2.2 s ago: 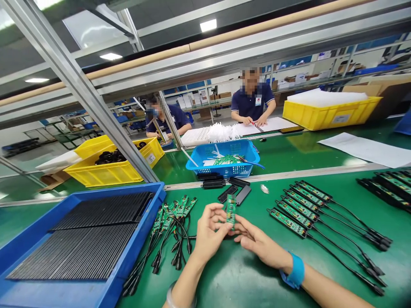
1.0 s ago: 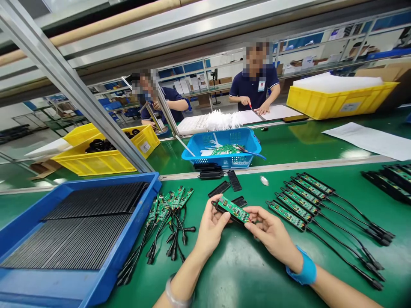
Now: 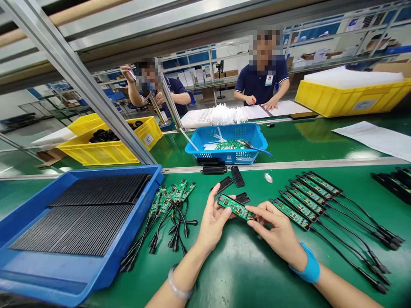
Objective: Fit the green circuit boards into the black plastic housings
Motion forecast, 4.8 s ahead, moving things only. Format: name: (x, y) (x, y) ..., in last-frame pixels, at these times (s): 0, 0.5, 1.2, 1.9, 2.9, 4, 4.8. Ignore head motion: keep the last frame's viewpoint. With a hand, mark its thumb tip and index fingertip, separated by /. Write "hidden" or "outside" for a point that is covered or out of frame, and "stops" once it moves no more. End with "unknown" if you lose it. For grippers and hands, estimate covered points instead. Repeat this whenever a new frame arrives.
green circuit board with cable: (235, 207) (234, 215) (232, 211) (231, 211) (244, 243) (241, 229) (281, 216)
black plastic housing: (232, 210) (235, 216) (232, 212) (231, 212) (244, 244) (242, 230) (281, 218)
left hand: (231, 207)/(218, 185) (242, 213)/(224, 193) (235, 209)/(220, 190) (234, 209)/(219, 190) (250, 242)/(247, 210) (249, 225)/(240, 215) (252, 227)/(247, 215)
right hand: (249, 221)/(244, 208) (242, 222)/(233, 213) (244, 226)/(250, 234) (247, 222)/(252, 235) (249, 229)/(244, 228) (250, 237)/(250, 225) (286, 225)/(298, 201)

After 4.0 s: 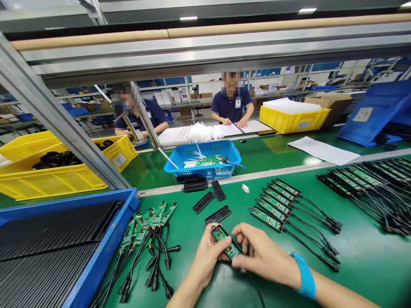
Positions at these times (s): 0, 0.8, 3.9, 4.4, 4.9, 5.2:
green circuit board with cable: (226, 244) (261, 224) hidden hidden hidden hidden
black plastic housing: (227, 245) (261, 225) hidden hidden hidden hidden
bunch of housed circuit boards with cables: (275, 204) (275, 204) (376, 171) hidden hidden hidden
right hand: (235, 251)/(234, 238) (265, 231)/(272, 207) (381, 155)/(383, 159) unknown

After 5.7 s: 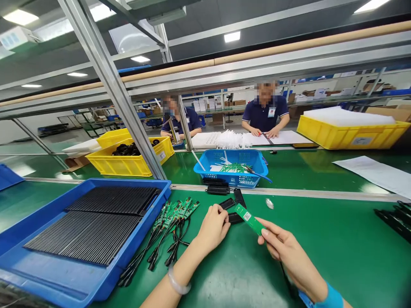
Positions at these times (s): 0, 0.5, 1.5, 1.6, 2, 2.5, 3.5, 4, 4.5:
green circuit board with cable: (249, 220) (240, 231) (239, 237) (239, 239) (239, 242) (242, 243) (245, 245) (243, 230) (240, 231)
black plastic housing: (234, 218) (236, 230) (238, 238) (238, 241) (238, 244) (242, 244) (234, 248) (238, 236) (238, 236)
left hand: (227, 223)/(228, 224) (231, 229)/(227, 214) (240, 233)/(225, 213) (243, 236)/(227, 214) (244, 237)/(228, 218) (247, 240)/(231, 220) (238, 244)/(235, 216) (234, 229)/(228, 217) (236, 231)/(228, 215)
right hand: (260, 229)/(253, 220) (257, 242)/(251, 229) (250, 250)/(247, 237) (249, 250)/(243, 241) (246, 248)/(244, 259) (245, 249)/(248, 263) (255, 251)/(243, 247) (261, 244)/(252, 230) (258, 246)/(250, 232)

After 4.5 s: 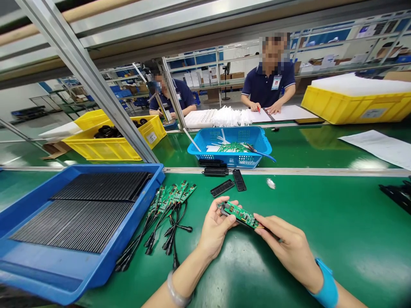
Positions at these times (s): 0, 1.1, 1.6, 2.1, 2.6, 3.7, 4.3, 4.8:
green circuit board with cable: (241, 215) (242, 227) (240, 225) (238, 226) (232, 214) (235, 219) (245, 244) (247, 250)
black plastic housing: (238, 219) (242, 227) (240, 225) (238, 226) (232, 214) (235, 217) (246, 245) (247, 251)
left hand: (236, 215)/(227, 199) (247, 225)/(231, 204) (250, 227)/(231, 206) (232, 209)/(232, 209) (236, 214)/(221, 195) (237, 217)/(225, 198) (248, 244)/(248, 212) (249, 249)/(251, 218)
right hand: (260, 230)/(252, 216) (248, 232)/(239, 223) (246, 230)/(237, 221) (244, 233)/(238, 226) (248, 233)/(254, 243) (251, 228)/(247, 231) (252, 232)/(244, 229) (253, 236)/(247, 234)

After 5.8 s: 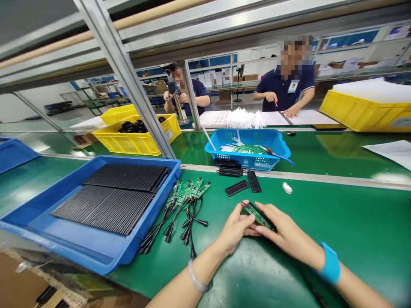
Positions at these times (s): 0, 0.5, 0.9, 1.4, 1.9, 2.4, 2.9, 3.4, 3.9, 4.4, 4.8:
green circuit board with cable: (258, 219) (310, 224) (311, 221) stops
black plastic housing: (259, 217) (310, 224) stops
green circuit board with cable: hidden hidden (206, 184) (271, 221) (264, 211) (265, 212) (263, 214) (255, 218) (255, 217) (252, 210) (253, 212)
black plastic housing: (236, 188) (236, 188) (236, 188) (235, 191) (245, 221) (253, 215) (256, 216) (250, 220) (251, 219) (247, 211) (248, 213)
left hand: (255, 215)/(252, 204) (192, 200)/(193, 195) (205, 193)/(203, 189) (237, 206)/(233, 200) (249, 206)/(251, 208) (254, 216)/(244, 193) (256, 216)/(240, 190) (257, 215)/(235, 193) (253, 213)/(233, 193) (247, 208)/(232, 190) (248, 210)/(232, 188)
right hand: (261, 219)/(255, 203) (278, 223)/(269, 211) (262, 230)/(253, 223) (261, 222)/(256, 215) (269, 218)/(257, 204) (270, 228)/(264, 215) (268, 227)/(263, 211) (260, 229)/(253, 224) (254, 229)/(254, 233) (262, 228)/(264, 244) (262, 229)/(262, 245)

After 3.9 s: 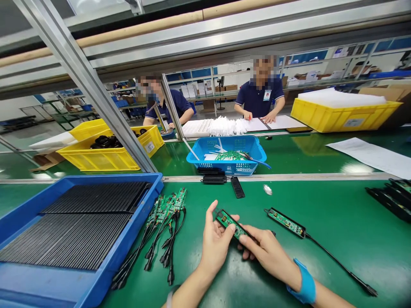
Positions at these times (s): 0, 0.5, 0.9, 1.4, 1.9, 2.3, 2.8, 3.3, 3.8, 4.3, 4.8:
green circuit board with cable: (233, 228) (228, 221) (228, 224) (231, 237) (243, 254) (244, 258) (238, 231) (246, 221) (279, 223) (298, 222) (319, 220)
black plastic housing: (233, 228) (228, 221) (228, 224) (231, 238) (243, 255) (244, 258) (238, 232) (246, 222) (279, 224) (298, 223) (318, 222)
left hand: (235, 222)/(217, 203) (229, 218)/(215, 200) (229, 220)/(214, 199) (234, 230)/(235, 213) (244, 252)/(246, 220) (247, 255)/(248, 223) (243, 228)/(236, 217) (234, 221)/(231, 212) (226, 220)/(226, 207) (165, 215)/(171, 210) (226, 209)/(228, 200)
right hand: (238, 239)/(239, 243) (245, 236)/(249, 254) (244, 238)/(247, 255) (247, 243)/(245, 260) (245, 238)/(238, 236) (247, 239)/(245, 244) (259, 184)/(261, 187) (252, 229)/(245, 214) (287, 237)/(279, 219) (295, 224)/(289, 209) (262, 216)/(244, 212)

